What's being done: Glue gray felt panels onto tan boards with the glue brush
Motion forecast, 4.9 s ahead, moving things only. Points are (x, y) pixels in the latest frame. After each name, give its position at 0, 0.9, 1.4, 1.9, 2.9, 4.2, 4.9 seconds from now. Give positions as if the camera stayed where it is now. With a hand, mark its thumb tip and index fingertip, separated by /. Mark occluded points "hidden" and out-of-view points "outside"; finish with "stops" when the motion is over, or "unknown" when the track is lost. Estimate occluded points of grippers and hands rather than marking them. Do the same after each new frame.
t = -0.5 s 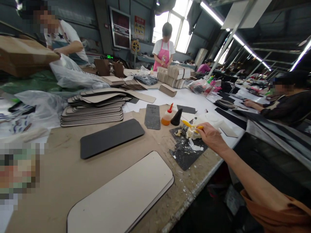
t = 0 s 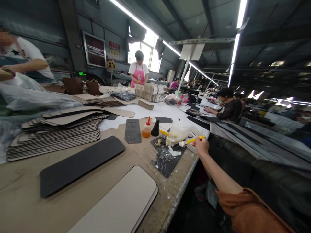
yellow-handled glue brush: (192, 140) outside (137, 201) (154, 199) outside (135, 192) (134, 232)
right hand: (196, 136)/(196, 138) (82, 232)/(88, 226) (135, 207)/(132, 202) (154, 201)/(153, 195) outside (137, 192)/(136, 190) outside/(132, 228)

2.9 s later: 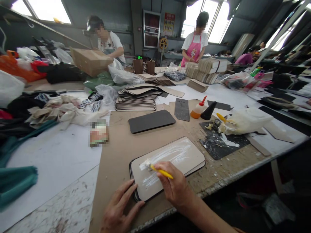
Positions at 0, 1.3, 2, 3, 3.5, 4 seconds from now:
yellow-handled glue brush: (158, 170) (191, 153) (190, 176) (183, 163) (175, 136) (171, 122)
right hand: (162, 175)/(155, 169) (194, 152)/(190, 152) (194, 177)/(188, 173) (185, 165)/(181, 162) unknown

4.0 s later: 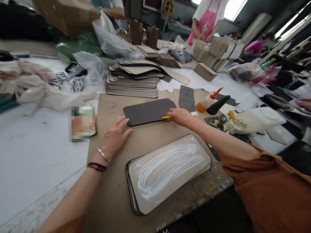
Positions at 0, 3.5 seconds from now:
yellow-handled glue brush: (176, 116) (247, 192)
dark gray felt panel: (150, 111) (188, 216)
left hand: (131, 129)/(129, 121) outside
right hand: (169, 121)/(169, 119) (226, 179)/(223, 182)

